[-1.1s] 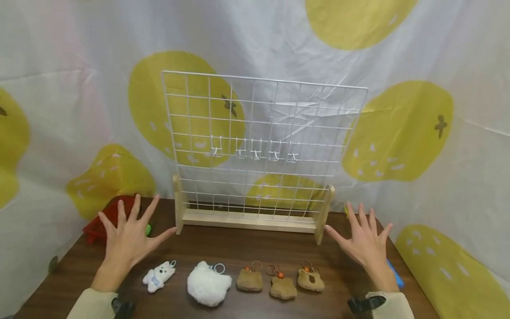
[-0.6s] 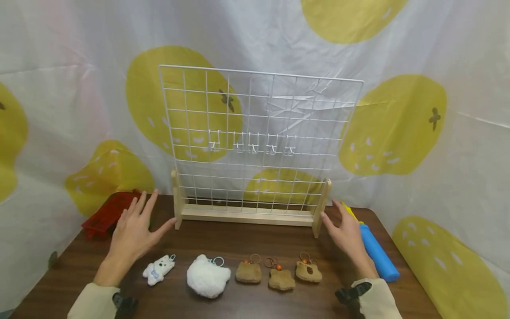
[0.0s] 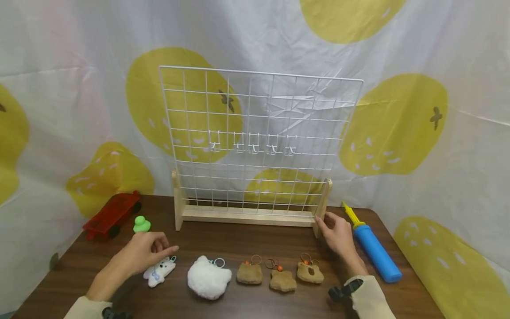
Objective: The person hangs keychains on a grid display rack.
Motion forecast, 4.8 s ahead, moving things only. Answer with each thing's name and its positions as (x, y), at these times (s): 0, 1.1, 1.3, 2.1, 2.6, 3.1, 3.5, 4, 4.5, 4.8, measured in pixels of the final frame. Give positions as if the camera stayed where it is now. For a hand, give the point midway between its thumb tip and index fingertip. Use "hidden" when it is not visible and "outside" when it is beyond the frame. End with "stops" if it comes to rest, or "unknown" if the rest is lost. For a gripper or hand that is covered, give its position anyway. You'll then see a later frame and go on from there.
small white bear keychain: (159, 272) (167, 267) (176, 254) (208, 194) (214, 177) (219, 177) (216, 173) (216, 175) (214, 170) (214, 170)
left hand: (181, 244) (190, 243) (194, 230) (211, 174) (216, 158) (221, 158) (219, 154) (218, 160) (221, 197) (226, 239)

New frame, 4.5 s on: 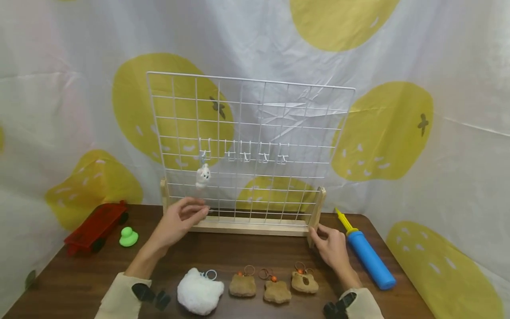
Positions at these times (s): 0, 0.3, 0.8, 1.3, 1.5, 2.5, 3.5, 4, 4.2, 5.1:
large white cat plush keychain: (199, 292) (199, 292) (199, 296) (198, 298) (197, 299) (207, 272) (222, 238) (223, 219) (220, 213) (225, 185)
left hand: (212, 206) (217, 250) (218, 265) (216, 268) (216, 267) (219, 241) (224, 213) (227, 191) (230, 181) (232, 154)

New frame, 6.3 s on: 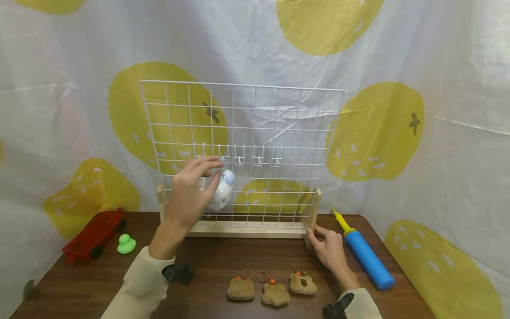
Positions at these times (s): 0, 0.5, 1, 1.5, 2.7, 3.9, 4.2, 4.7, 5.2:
brown square plush keychain: (241, 289) (241, 289) (241, 289) (241, 289) (252, 264) (248, 210) (252, 202) (249, 191) (242, 192)
left hand: (227, 170) (246, 231) (254, 261) (252, 266) (253, 247) (244, 190) (246, 182) (244, 172) (242, 171)

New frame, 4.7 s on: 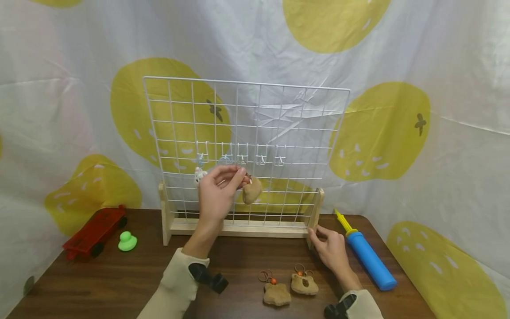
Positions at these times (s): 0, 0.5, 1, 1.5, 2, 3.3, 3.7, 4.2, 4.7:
left hand: (247, 171) (245, 170) (254, 187) (271, 237) (269, 265) (266, 273) stops

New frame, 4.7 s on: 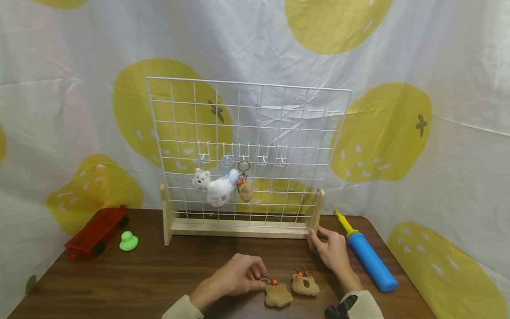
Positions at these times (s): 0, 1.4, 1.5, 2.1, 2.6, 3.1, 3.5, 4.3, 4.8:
brown star-shaped plush keychain: (278, 295) (267, 279) (264, 270) (269, 245) (265, 214) (264, 198) (263, 192) (263, 186) (263, 187)
left hand: (267, 275) (270, 249) (270, 245) (271, 218) (269, 187) (267, 168) (265, 163) (263, 166) (267, 182)

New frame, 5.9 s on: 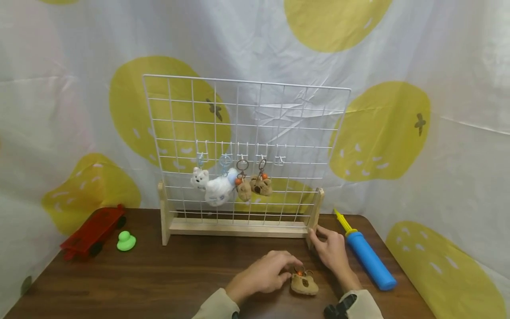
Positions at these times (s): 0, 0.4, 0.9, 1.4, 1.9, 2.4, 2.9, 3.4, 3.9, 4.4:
brown capybara face plush keychain: (304, 284) (304, 285) (304, 287) (303, 287) (300, 286) (290, 281) (282, 273) (280, 259) (285, 254) (281, 237)
left hand: (297, 264) (295, 268) (289, 277) (290, 272) (283, 276) (279, 258) (282, 244) (283, 232) (285, 224) (284, 210)

